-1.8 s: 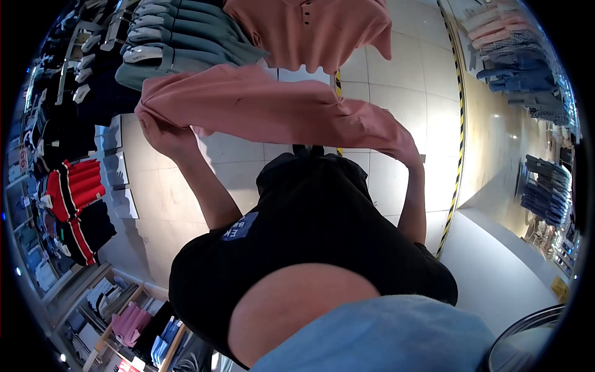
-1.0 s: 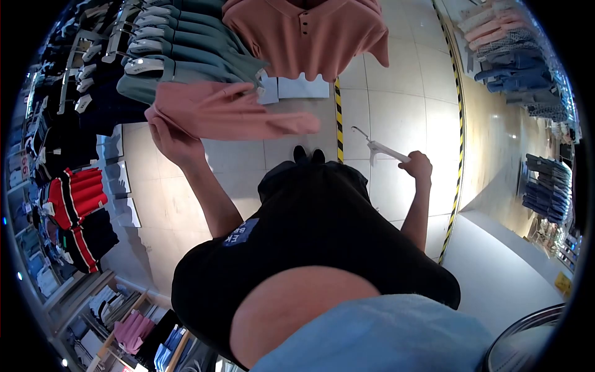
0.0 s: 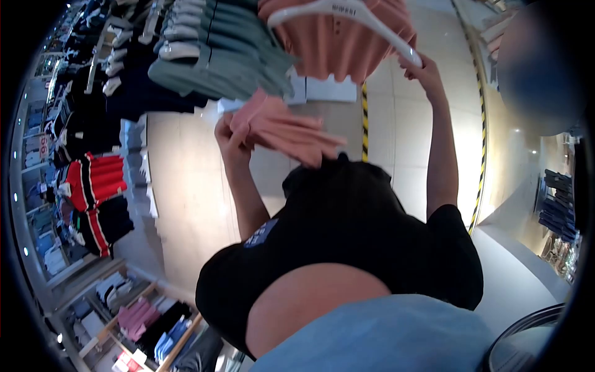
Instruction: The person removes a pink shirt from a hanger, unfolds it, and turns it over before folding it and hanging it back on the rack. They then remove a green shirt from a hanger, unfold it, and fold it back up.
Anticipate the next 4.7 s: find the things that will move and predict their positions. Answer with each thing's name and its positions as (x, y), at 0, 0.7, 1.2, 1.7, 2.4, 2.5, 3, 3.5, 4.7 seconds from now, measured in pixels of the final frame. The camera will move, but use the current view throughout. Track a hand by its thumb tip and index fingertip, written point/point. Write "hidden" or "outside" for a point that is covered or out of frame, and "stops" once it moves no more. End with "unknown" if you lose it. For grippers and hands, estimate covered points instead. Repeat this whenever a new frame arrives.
pink polo shirt: (279, 130) (321, 138) (319, 130) (332, 114) (338, 104) (333, 102) (330, 118) (317, 104) (310, 105)
white plastic hanger: (342, 10) (279, 18) stops
left hand: (242, 124)/(234, 133) (307, 173)/(284, 156) (283, 129)/(277, 125) (305, 118)/(312, 101) (328, 92)/(329, 90) (316, 92)/(313, 88) (268, 110)/(283, 95) (273, 127)/(277, 124) (244, 101)/(254, 89)
right hand: (402, 61)/(403, 59) (328, 140)/(320, 124) (341, 125)/(343, 111) (350, 106)/(340, 101) (367, 86)/(365, 82) (372, 96)/(371, 95) (363, 100)/(354, 98) (343, 90)/(342, 99) (360, 95)/(358, 80)

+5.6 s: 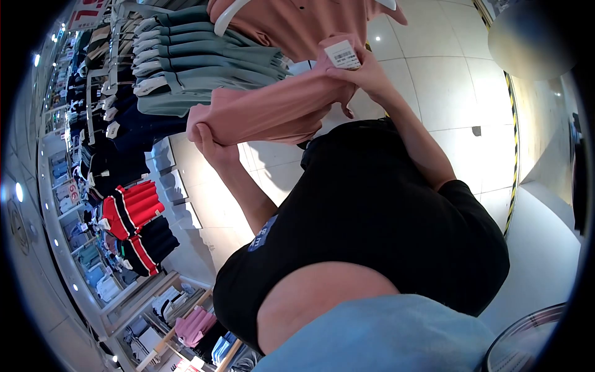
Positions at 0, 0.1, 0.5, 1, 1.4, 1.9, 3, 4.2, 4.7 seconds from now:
pink polo shirt: (274, 107) (273, 108) (272, 103) (267, 109) (262, 114) (258, 116) (282, 78) (271, 82) (278, 79)
left hand: (195, 128)/(195, 113) (192, 129)/(193, 115) (179, 137)/(181, 125) (173, 141)/(172, 134) (173, 142)/(168, 136) (162, 147)/(154, 139) (194, 109)/(189, 107) (108, 108)/(100, 96) (84, 90)/(81, 88)
right hand: (333, 67)/(334, 51) (332, 70)/(331, 58) (350, 50)/(345, 44) (354, 54)/(349, 40) (357, 62)/(353, 57) (362, 59)/(363, 56) outside unknown

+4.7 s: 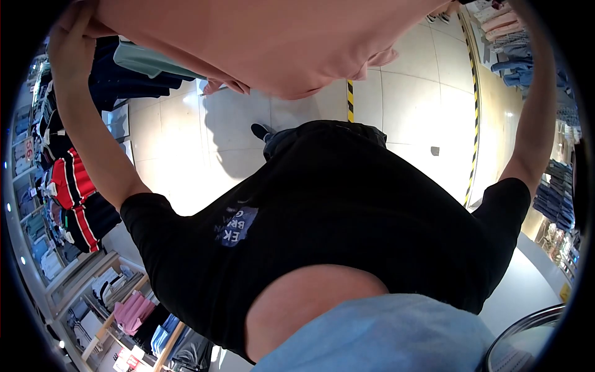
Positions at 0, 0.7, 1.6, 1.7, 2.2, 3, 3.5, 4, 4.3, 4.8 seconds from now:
pink polo shirt: (288, 39) outside (278, 13) (273, 17) (262, 31) (239, 44) (249, 47) (261, 52) (266, 48) (266, 40)

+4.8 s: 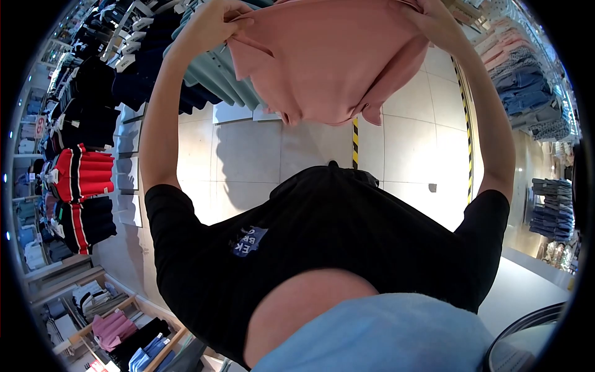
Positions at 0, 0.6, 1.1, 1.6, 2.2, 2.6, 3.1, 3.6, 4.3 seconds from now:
pink polo shirt: (327, 58) (333, 50) (337, 54) (350, 46) (351, 51) (353, 65) (352, 64) (357, 67) (354, 72)
left hand: (251, 21)/(248, 18) outside outside outside outside outside (323, 33)/(313, 26) (324, 17)/(335, 15) (340, 35)/(315, 25)
right hand: (405, 10)/(397, 2) outside (421, 3)/outside (389, 0)/outside (354, 2)/outside (363, 38)/(366, 27) (364, 41)/(365, 28) (366, 57)/(362, 38) (359, 50)/(361, 41)

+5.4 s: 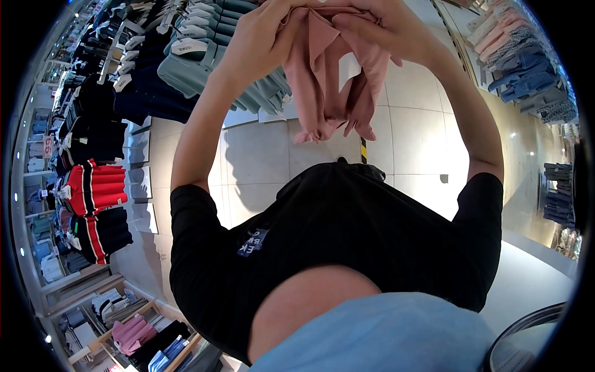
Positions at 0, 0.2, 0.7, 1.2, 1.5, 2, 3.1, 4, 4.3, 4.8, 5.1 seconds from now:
pink polo shirt: (335, 70) (333, 67) (332, 65) (329, 69) (327, 73) (333, 76) (380, 82) (398, 87) (410, 84) (390, 95) (395, 114)
left hand: (295, 13)/(308, 2) (291, 10)/outside (299, 7)/outside (291, 2)/(295, 3) (289, 5)/(292, 8) (287, 13)/(291, 16) (338, 106)/(336, 98) (331, 131)/(337, 133) (336, 134)/(342, 131) (336, 155)/(336, 145) (317, 142)/(319, 138)
right hand: (342, 20)/(326, 9) (350, 12)/(334, 6) (345, 8)/(342, 7) (335, 6)/outside (321, 34)/outside (320, 31)/(330, 20) outside outside outside (484, 2)/outside (515, 22)/(497, 12)

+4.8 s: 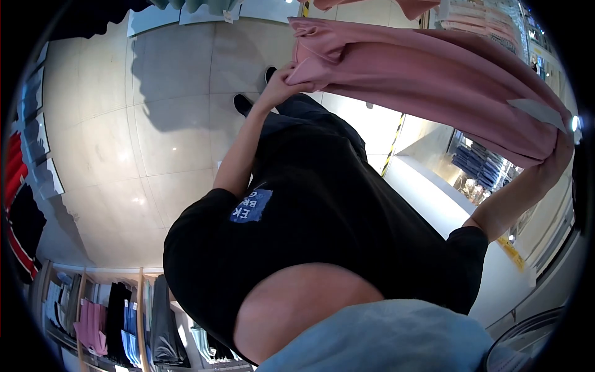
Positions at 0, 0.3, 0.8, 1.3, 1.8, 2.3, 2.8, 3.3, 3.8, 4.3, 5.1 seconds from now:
pink polo shirt: (442, 79) (439, 99) (447, 112) (444, 107) (446, 104) (443, 113) (448, 113) (449, 113) (446, 113) (435, 101) (442, 97)
left hand: (312, 86)/(309, 73) (290, 66)/(289, 60) (306, 61)/(315, 59) (317, 59)/(328, 58) (316, 83)/(322, 86) (289, 76)/(293, 70) (304, 62)/(310, 64) (303, 84)/(311, 76) (287, 82)/(290, 76) (279, 57)/(280, 57) (305, 72)/(310, 65)
right hand: (563, 135)/(557, 108) (561, 149)/(557, 124) (558, 172)/(556, 148) (554, 162)/(553, 140) (557, 161)/(555, 140) (559, 175)/(558, 153) (556, 176)/(558, 157) (546, 168)/(555, 156) (546, 165)/(556, 154) (540, 147)/(550, 136) (533, 162)/(543, 149)

